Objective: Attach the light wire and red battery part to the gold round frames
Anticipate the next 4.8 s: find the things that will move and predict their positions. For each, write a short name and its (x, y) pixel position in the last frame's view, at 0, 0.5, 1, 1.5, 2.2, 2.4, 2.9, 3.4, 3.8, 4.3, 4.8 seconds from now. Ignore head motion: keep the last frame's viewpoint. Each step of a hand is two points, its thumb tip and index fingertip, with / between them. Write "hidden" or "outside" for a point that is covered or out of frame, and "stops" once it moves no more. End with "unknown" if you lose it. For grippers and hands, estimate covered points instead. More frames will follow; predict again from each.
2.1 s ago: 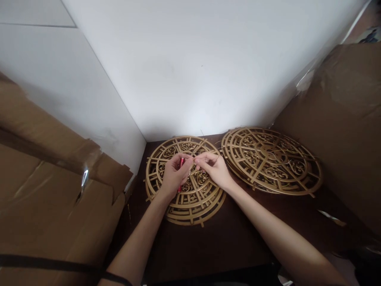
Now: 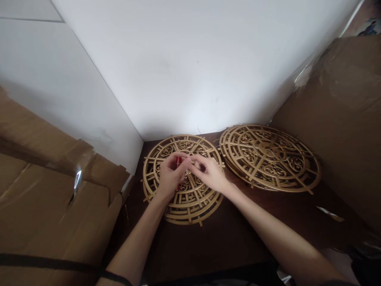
red cylindrical battery pack: (178, 167) (175, 171) (178, 165) (167, 168) (188, 176) (182, 171) (181, 169) (190, 164) stops
left hand: (190, 160)/(189, 159) (185, 156)/(182, 155) (192, 160)/(189, 160) (166, 154)/(164, 149) (194, 164)/(200, 156) (188, 157)/(188, 151) (192, 161)/(186, 154) (194, 159)/(195, 154) (196, 161)/(194, 154) stops
right hand: (190, 166)/(185, 163) (196, 156)/(194, 160) (195, 159)/(191, 160) (201, 152)/(200, 154) (205, 150)/(204, 151) (200, 154)/(200, 157) (195, 158)/(195, 160) stops

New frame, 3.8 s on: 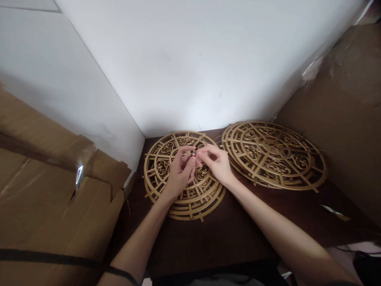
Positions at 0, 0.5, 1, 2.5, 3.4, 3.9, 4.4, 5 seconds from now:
red cylindrical battery pack: (192, 159) (193, 158) (193, 158) (192, 158) (182, 170) (177, 166) (178, 166) (180, 168)
left hand: (198, 158)/(196, 150) (198, 158)/(195, 152) (199, 159)/(195, 150) (196, 158)/(193, 154) (184, 151)/(182, 151) (174, 146)/(171, 151) (174, 146)/(170, 151) (179, 149)/(175, 150)
right hand: (197, 153)/(197, 156) (197, 154)/(196, 155) (198, 154)/(195, 155) (199, 154)/(195, 154) (198, 160)/(195, 160) (190, 179)/(187, 181) (188, 179)/(188, 181) (186, 181)/(192, 186)

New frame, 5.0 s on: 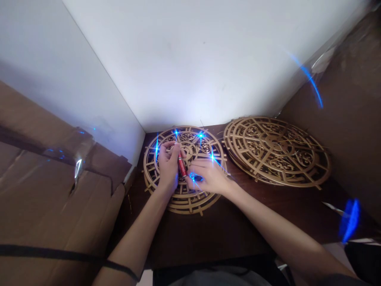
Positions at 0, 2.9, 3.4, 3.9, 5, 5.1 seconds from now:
red cylindrical battery pack: (181, 163) (196, 147) (200, 139) (207, 132) (206, 139) (205, 140)
right hand: (187, 176)/(192, 181) (203, 144)/(202, 146) (216, 136)/(213, 140) (214, 138)/(217, 141) (198, 138)/(198, 151) (197, 141)/(197, 151)

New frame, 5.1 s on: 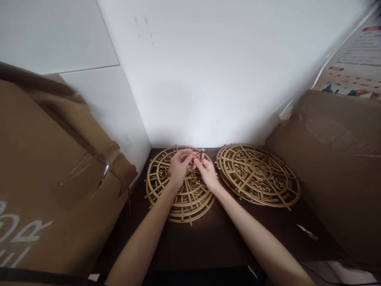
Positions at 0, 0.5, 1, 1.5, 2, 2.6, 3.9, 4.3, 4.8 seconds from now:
red cylindrical battery pack: (201, 159) (201, 164) (184, 165) (190, 163) (184, 163) stops
left hand: (194, 155)/(193, 152) (203, 165)/(203, 163) (185, 156)/(187, 159) (201, 162)/(199, 164) (196, 161)/(192, 163) (195, 160)/(193, 162) (199, 162)/(195, 164) stops
right hand: (194, 159)/(194, 167) (197, 167)/(194, 170) (206, 163)/(201, 162) (200, 164)/(201, 164) (199, 164)/(198, 165) (200, 165)/(199, 167) (200, 165)/(198, 167) (200, 164)/(198, 166) (202, 162)/(200, 165)

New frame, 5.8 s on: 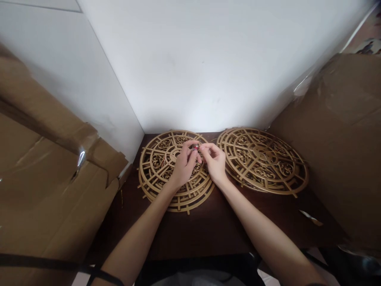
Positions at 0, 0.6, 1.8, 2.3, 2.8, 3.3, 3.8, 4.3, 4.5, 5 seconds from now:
red cylindrical battery pack: (195, 151) (195, 152) (178, 156) (175, 156) (176, 156) (178, 156) (181, 159) stops
left hand: (198, 152)/(199, 144) (199, 153)/(199, 147) (179, 141)/(177, 140) (175, 142)/(174, 145) (176, 143)/(175, 145) (181, 142)/(179, 141) (185, 145)/(184, 143) stops
right hand: (201, 147)/(200, 149) (201, 147)/(200, 148) (197, 151)/(195, 150) (181, 173)/(184, 177) (181, 172)/(185, 176) (182, 171)/(187, 176) (182, 175)/(187, 180) stops

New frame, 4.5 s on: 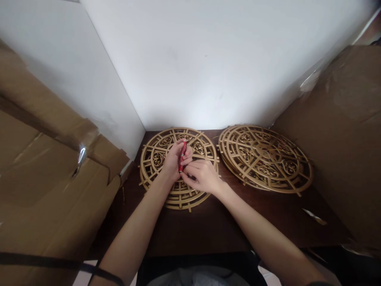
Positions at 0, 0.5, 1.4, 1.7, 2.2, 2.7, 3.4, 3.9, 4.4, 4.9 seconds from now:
red cylindrical battery pack: (182, 156) (182, 157) (186, 158) (183, 157) (189, 148) (177, 155) (180, 156) (179, 156) (176, 153) (179, 155)
left hand: (187, 143)/(186, 141) (187, 142)/(187, 141) (190, 143)/(190, 142) (188, 143)/(187, 139) (198, 148)/(198, 142) (184, 142)/(178, 138) (187, 144)/(183, 138) (186, 143)/(184, 137) (178, 140)/(177, 136) (188, 150)/(182, 136)
right hand: (183, 173)/(189, 179) (184, 172)/(189, 179) (200, 150)/(195, 156) (205, 146)/(200, 148) (211, 142)/(206, 145) (196, 159)/(185, 157) (188, 164)/(189, 164) (188, 161)/(189, 164) (201, 148)/(198, 146) (198, 151)/(194, 150)

